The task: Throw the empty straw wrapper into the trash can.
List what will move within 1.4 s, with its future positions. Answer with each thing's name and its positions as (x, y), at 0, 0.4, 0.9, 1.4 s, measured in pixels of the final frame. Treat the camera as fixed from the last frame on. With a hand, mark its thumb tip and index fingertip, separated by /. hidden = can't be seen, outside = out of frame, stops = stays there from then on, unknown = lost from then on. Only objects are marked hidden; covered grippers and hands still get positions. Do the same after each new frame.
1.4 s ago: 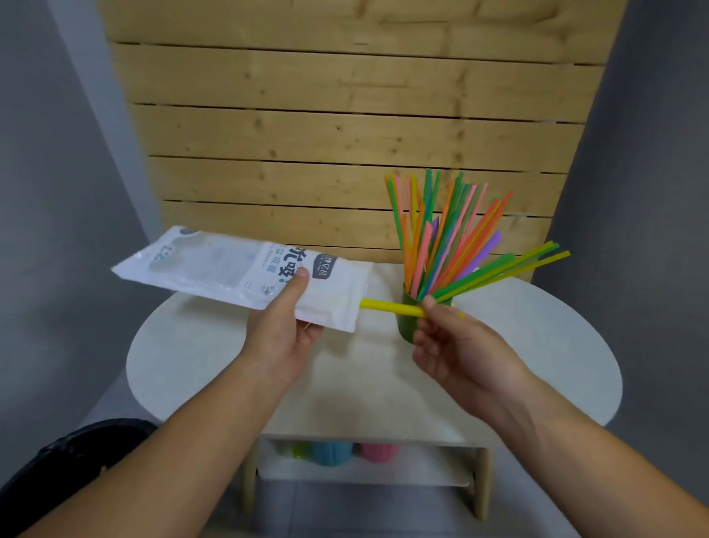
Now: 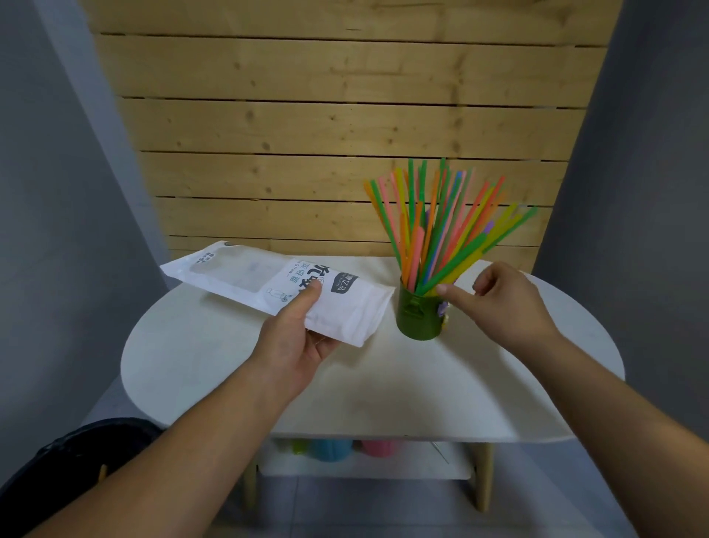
white plastic straw wrapper: (281, 288) (282, 299) (97, 460) outside
left hand: (325, 283)/(327, 276) (322, 305)/(331, 293) (106, 461)/(120, 445) outside
right hand: (440, 284)/(476, 297) (381, 307)/(360, 339) (204, 418)/(194, 436) (152, 488)/(150, 500)

